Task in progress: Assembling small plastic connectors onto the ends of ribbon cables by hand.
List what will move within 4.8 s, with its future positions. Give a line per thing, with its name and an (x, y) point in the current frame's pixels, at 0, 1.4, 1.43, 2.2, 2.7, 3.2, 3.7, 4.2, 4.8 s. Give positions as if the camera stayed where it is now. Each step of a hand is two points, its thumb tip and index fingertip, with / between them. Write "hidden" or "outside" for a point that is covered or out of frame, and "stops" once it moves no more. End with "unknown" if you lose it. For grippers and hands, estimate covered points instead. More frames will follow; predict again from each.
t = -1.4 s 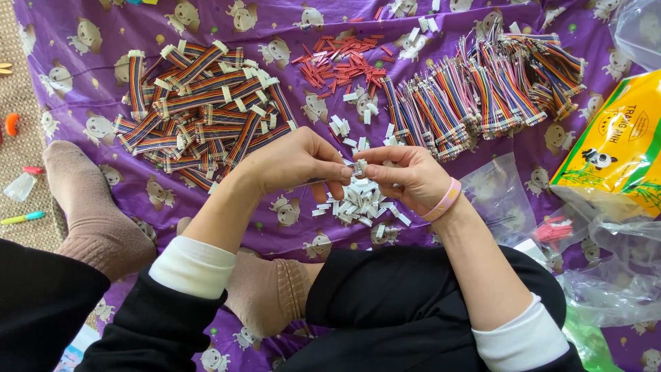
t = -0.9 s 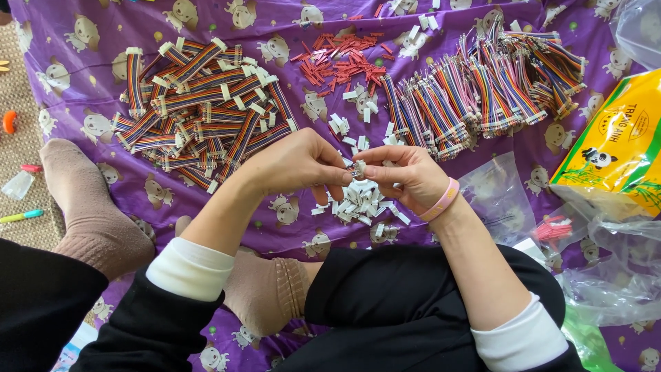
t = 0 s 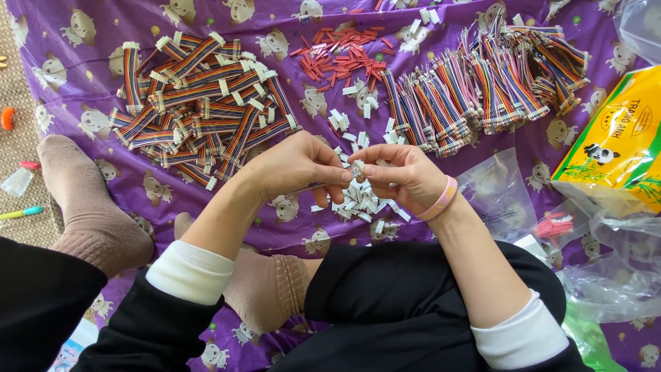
rainbow ribbon cable: (336, 178) (335, 171) (335, 171) (345, 165) (345, 164) (342, 162) (346, 159) (289, 140) (218, 116)
left hand: (344, 181)/(344, 187) (343, 155)/(347, 173) (344, 156)/(347, 174) (340, 163)/(340, 179) (338, 167)/(337, 178) (338, 169)/(333, 176) (344, 164)/(340, 171) (323, 112)/(321, 106) (396, 112)/(389, 116)
right hand: (365, 172)/(355, 158) (362, 165)/(358, 151) (362, 166)/(358, 152) (359, 168)/(356, 155) (357, 174)/(355, 160) (354, 171)/(354, 159) (357, 165)/(356, 152) (420, 113)/(410, 113) (414, 124)/(411, 119)

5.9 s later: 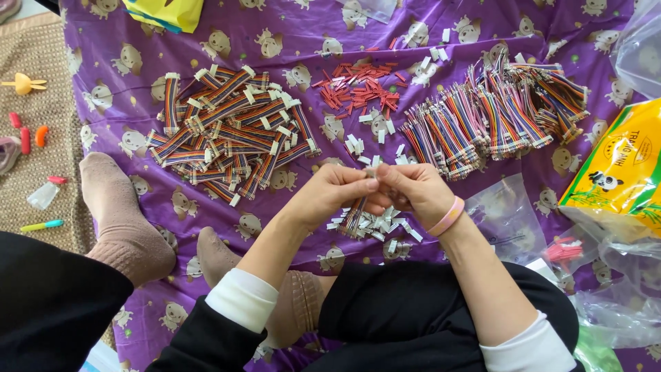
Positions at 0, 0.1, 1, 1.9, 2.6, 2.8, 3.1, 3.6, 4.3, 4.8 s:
rainbow ribbon cable: (357, 209) (357, 211) (366, 186) (366, 191) (361, 195) (359, 193) (356, 194) (357, 195) (351, 191) (362, 186)
small white plastic connector: hidden hidden (385, 180) (377, 189) (377, 187) (376, 188) (373, 190) (370, 191) (374, 189) (377, 185)
left hand: (375, 183)/(387, 183) (378, 190)/(388, 193) (364, 188)/(373, 189) (369, 198)/(375, 200) (360, 198)/(364, 202) (358, 196)/(363, 201) (355, 197)/(359, 201) (359, 198)/(360, 205) (361, 179)/(361, 192) (363, 193)/(366, 198)
right hand: (385, 166)/(381, 185) (379, 170)/(377, 184) (390, 182)/(382, 163) (382, 188)/(369, 182) (387, 189)/(377, 179) (385, 189)/(374, 180) (383, 191)/(372, 180) (379, 190)/(372, 179) (378, 189)/(374, 180) (382, 184)/(377, 174)

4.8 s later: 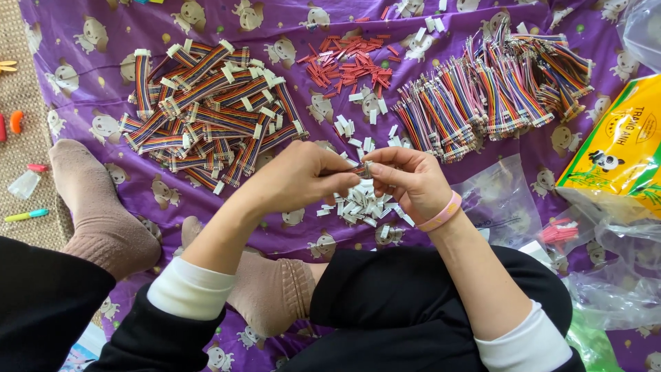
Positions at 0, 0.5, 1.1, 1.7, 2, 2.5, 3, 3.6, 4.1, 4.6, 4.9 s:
rainbow ribbon cable: (351, 172) (351, 171) (354, 166) (355, 162) (330, 152) (265, 102) stops
rainbow ribbon cable: hidden hidden hidden hidden hidden (411, 133) (379, 134) (351, 142) (355, 199) stops
left hand: (351, 180)/(356, 185) (348, 176)/(349, 197) (350, 171)/(341, 188) (353, 165)/(350, 165) (348, 156)/(346, 158) (340, 142)/(344, 128) (362, 160)/(370, 155) (358, 145)/(370, 146) (375, 167)/(386, 169) (373, 175)/(383, 179) (370, 175)/(381, 174)
right hand: (374, 168)/(369, 157) (365, 168)/(363, 157) (364, 167)/(362, 156) (368, 163)/(364, 152) (382, 156)/(375, 145) (413, 162)/(423, 162) (396, 155)/(392, 154) (358, 179)/(356, 185) (380, 151)/(369, 151) (376, 157)/(368, 156) (374, 159)/(370, 160)

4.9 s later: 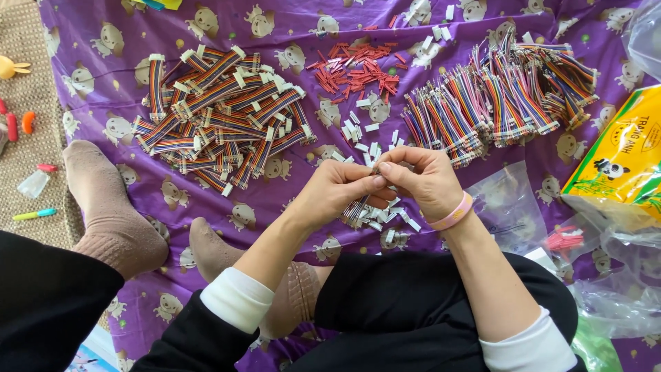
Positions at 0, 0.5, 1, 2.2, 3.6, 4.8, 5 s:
rainbow ribbon cable: (359, 203) (358, 203) (373, 168) (362, 183) stops
small white plastic connector: hidden hidden (405, 176) (379, 178) (376, 178) stops
left hand: (379, 179)/(390, 178) (380, 178)/(388, 183) (378, 170)/(383, 171) (366, 199)/(373, 201) (360, 190)/(362, 196) (357, 193)/(358, 197) (360, 186)/(360, 195)
right hand: (383, 163)/(378, 164) (386, 162)/(376, 166) (398, 146)/(386, 144) (388, 184)/(378, 168) (385, 185)/(378, 169) (378, 185)/(374, 173) (377, 181)/(373, 169)

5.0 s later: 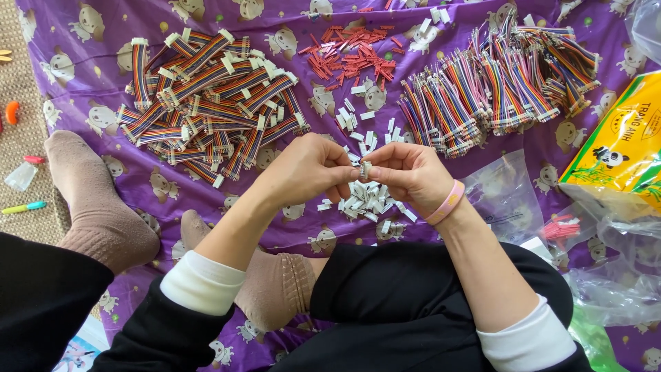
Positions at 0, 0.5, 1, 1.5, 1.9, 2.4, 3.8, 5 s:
rainbow ribbon cable: (351, 175) (345, 174) (354, 174) (359, 166) (353, 163) (354, 164) hidden (275, 112)
rainbow ribbon cable: hidden hidden hidden hidden hidden hidden (413, 122) (352, 139)
left hand: (353, 176)/(353, 186) (355, 154)/(358, 168) (358, 160)/(362, 171) (357, 167)/(360, 182) (348, 168)/(346, 184) (348, 164)/(346, 163) (329, 138)/(328, 111) (359, 145)/(368, 149)
right hand: (371, 171)/(367, 159) (375, 166)/(370, 153) (375, 166)/(370, 155) (372, 166)/(370, 155) (364, 166)/(363, 156) (367, 162)/(366, 152) (413, 151)/(434, 141) (355, 179)/(353, 186)

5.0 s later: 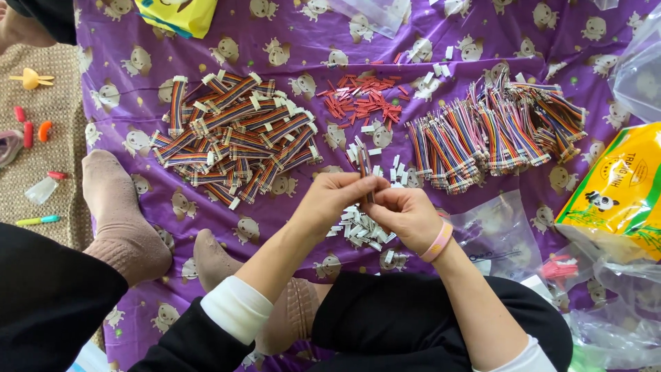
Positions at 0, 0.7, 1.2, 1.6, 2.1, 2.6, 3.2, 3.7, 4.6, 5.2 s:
rainbow ribbon cable: (366, 174) (353, 190) (360, 222) (362, 221) (371, 201) (371, 199) (371, 205) (372, 207) (365, 208) (364, 209)
small white plastic connector: hidden hidden hidden hidden (404, 200) (384, 193) (384, 194) (385, 203) stops
left hand: (373, 180)/(381, 183) (353, 161)/(364, 162) (381, 202)/(388, 205) (382, 205)/(387, 207) (379, 200)/(387, 198) (377, 201)/(386, 199) (376, 205)/(384, 203) (378, 211)/(387, 209) (368, 211)/(373, 216) (367, 213)/(370, 219)
right hand: (367, 209)/(365, 216) (363, 216)/(359, 216) (388, 182)/(381, 183) (382, 184)/(379, 185) (411, 168)/(396, 160) (391, 195)/(376, 174) (389, 188)/(387, 178) (386, 191)/(381, 187) (393, 204)/(382, 196) (392, 205)/(381, 195)

